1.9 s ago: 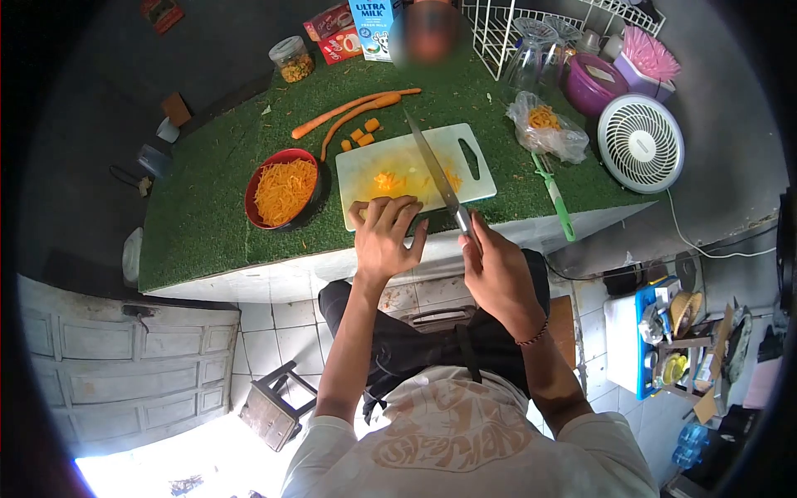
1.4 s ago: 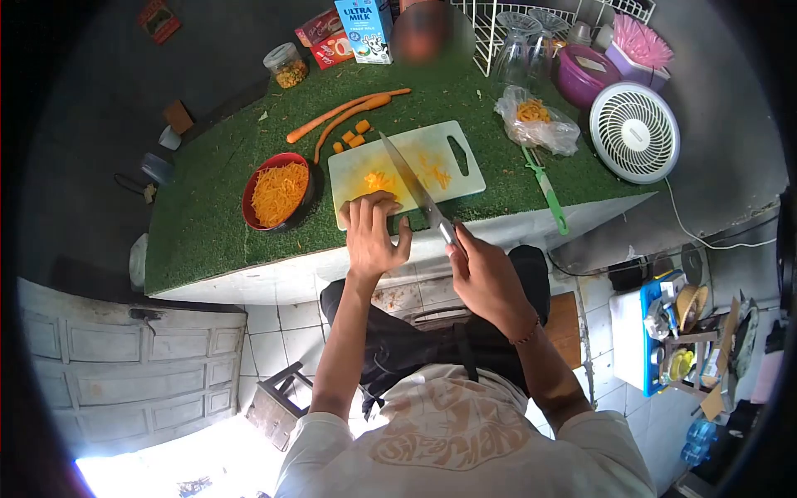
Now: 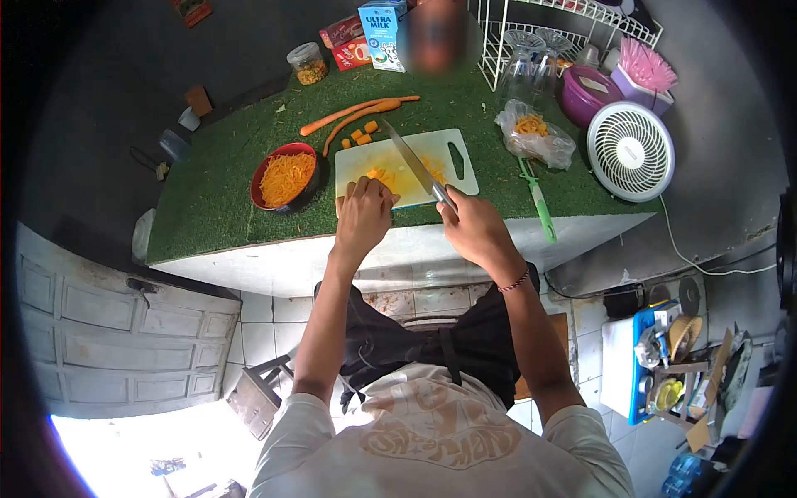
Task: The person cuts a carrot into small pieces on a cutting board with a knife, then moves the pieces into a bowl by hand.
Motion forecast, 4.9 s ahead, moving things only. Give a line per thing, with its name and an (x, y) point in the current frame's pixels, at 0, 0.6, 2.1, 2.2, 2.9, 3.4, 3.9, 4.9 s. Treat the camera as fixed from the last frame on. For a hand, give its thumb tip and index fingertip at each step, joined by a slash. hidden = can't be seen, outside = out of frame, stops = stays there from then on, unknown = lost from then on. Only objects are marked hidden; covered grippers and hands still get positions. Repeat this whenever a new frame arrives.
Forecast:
large steel kitchen knife: (422, 174) (424, 177) (408, 172) (406, 176) (408, 185) (406, 175) stops
bunch of thin carrot slices: (381, 178) (404, 190) (374, 174) stops
left hand: (391, 197)/(382, 194) (402, 186)/(406, 183) (402, 205)/(402, 194) stops
right hand: (440, 208)/(449, 208) (449, 213)/(456, 216) (424, 204)/(434, 204) (419, 214)/(431, 212) (415, 229)/(429, 212) (418, 211)/(428, 212) (411, 215)/(423, 207) (420, 216)/(433, 214)

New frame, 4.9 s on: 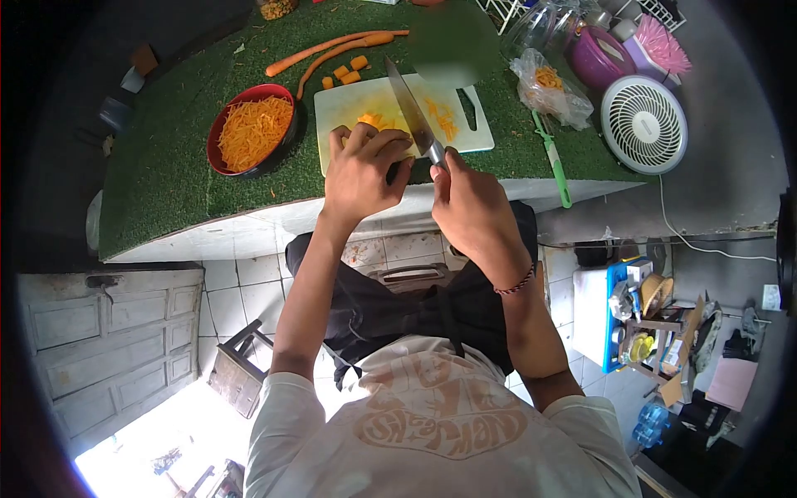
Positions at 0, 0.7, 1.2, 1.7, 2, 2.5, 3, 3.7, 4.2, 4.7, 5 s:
large steel kitchen knife: (420, 127) (426, 129) (434, 125) (426, 135) (431, 136) (442, 128) (434, 128) (428, 128) (416, 126) stops
bunch of thin carrot slices: (372, 121) (377, 120) (374, 121) (380, 128) (374, 124) (395, 132) (373, 125) (369, 119) stops
left hand: (402, 161)/(407, 148) (408, 160)/(409, 146) (404, 160)/(411, 138) (386, 138)/(387, 120) (378, 135)/(381, 121) (404, 137)/(405, 125) (407, 143)/(410, 134) (407, 149)/(409, 139) stops
right hand: (436, 174)/(449, 172) (439, 174)/(450, 175) (448, 175)/(457, 174) (442, 188)/(451, 180) (446, 185)/(454, 179) (458, 177)/(466, 175) (452, 178)/(462, 157) (452, 172)/(460, 151) (435, 179)/(447, 149) (445, 169)/(452, 163) (439, 174)/(450, 161)

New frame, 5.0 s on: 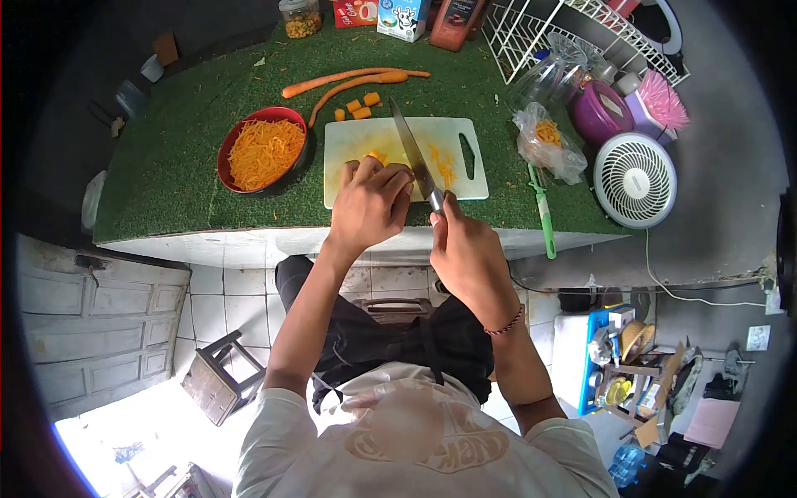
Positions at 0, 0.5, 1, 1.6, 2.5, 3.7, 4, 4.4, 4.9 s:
large steel kitchen knife: (421, 171) (418, 155) (422, 167) (420, 151) (414, 158) (439, 161) (436, 161) (436, 164) (431, 179)
bunch of thin carrot slices: (377, 157) (378, 157) (379, 159) (379, 158) (379, 158) (377, 167) (387, 169) (404, 171) (376, 155)
left hand: (405, 191)/(406, 182) (401, 191)/(408, 183) (399, 192)/(406, 185) (399, 195)/(407, 185) (400, 195)/(408, 184) (374, 166)/(374, 158) (380, 160)/(382, 148) (411, 169)/(410, 164) (395, 179)/(401, 171)
right hand: (435, 220)/(446, 208) (427, 196)/(438, 185) (432, 206)/(442, 205) (427, 187)/(435, 189) (418, 199)/(430, 192) (440, 205)/(453, 196) (436, 210)/(453, 189) (443, 207)/(452, 201) (447, 218)/(451, 215)

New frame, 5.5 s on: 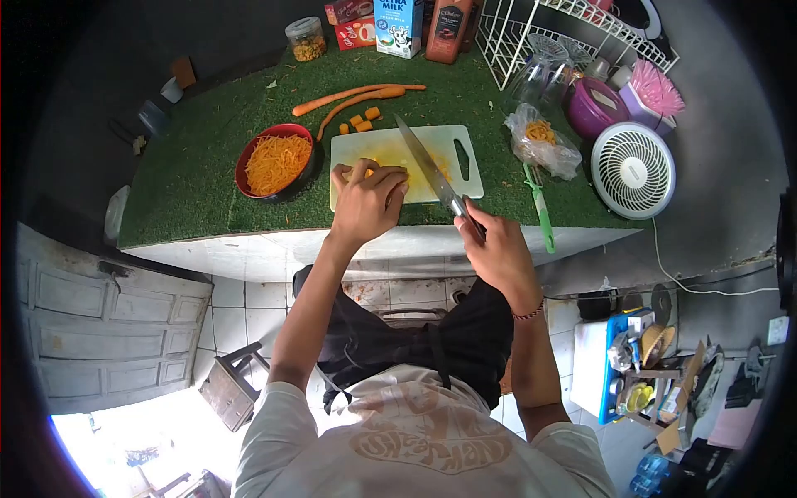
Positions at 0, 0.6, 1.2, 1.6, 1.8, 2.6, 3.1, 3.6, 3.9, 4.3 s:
large steel kitchen knife: (437, 181) (424, 182) (414, 164) (422, 178) stops
right hand: (459, 221)/(464, 202) (445, 218)/(449, 196) (435, 196)/(439, 184) (446, 214)/(449, 196) (442, 215)/(445, 195) (441, 215)/(446, 200) (434, 209)/(439, 193) (433, 214)/(439, 196) stops

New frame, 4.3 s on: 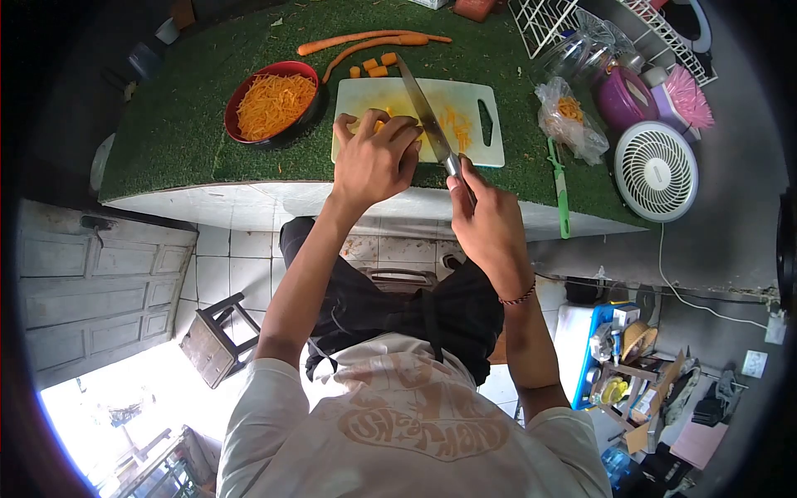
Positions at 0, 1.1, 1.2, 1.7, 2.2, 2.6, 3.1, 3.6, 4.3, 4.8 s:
large steel kitchen knife: (437, 136) (448, 136) (439, 139) (462, 136) (448, 140) (448, 139) (455, 145) (442, 142) (438, 145) (436, 128)
bunch of thin carrot slices: (381, 124) (386, 114) (385, 114) (387, 124) (392, 125) (385, 123) (422, 146) stops
left hand: (412, 145)/(415, 132) (401, 143)/(406, 135) (396, 144)/(404, 136) (382, 129)/(385, 114) (384, 128)/(379, 119) (376, 123)/(373, 116) (416, 149)/(422, 146) (416, 162)/(419, 150) (417, 166)/(421, 151) (419, 170)/(422, 153)
right hand: (452, 182)/(459, 162) (461, 181)/(467, 184) (453, 185)/(458, 187) (474, 178)/(475, 178) (463, 181)/(467, 175) (462, 184)/(467, 174) (467, 187)/(469, 188) (454, 186)/(458, 185) (455, 191)/(465, 172) (448, 170)/(457, 166)

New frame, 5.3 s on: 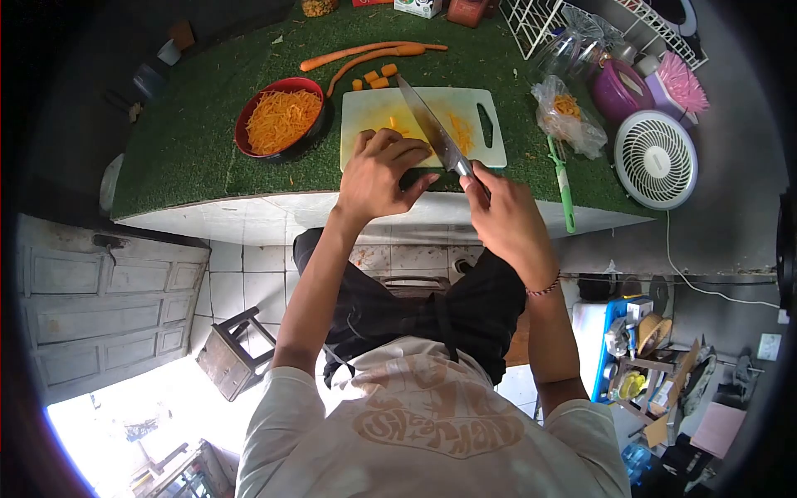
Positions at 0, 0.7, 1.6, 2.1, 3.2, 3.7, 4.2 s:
bunch of thin carrot slices: (428, 151) (426, 150) (426, 152) (425, 152) (390, 133) stops
left hand: (430, 178)/(425, 154) (429, 178)/(426, 155) (430, 179)/(424, 156) (429, 180)/(423, 158) (371, 140)/(367, 135) (423, 136)/(430, 128) (422, 148)/(422, 141)
right hand: (465, 182)/(472, 183) (460, 180)/(467, 183) (448, 189)/(459, 175) (459, 180)/(463, 179) (462, 183)/(469, 182) (470, 184)/(476, 189) (470, 195)/(476, 181)

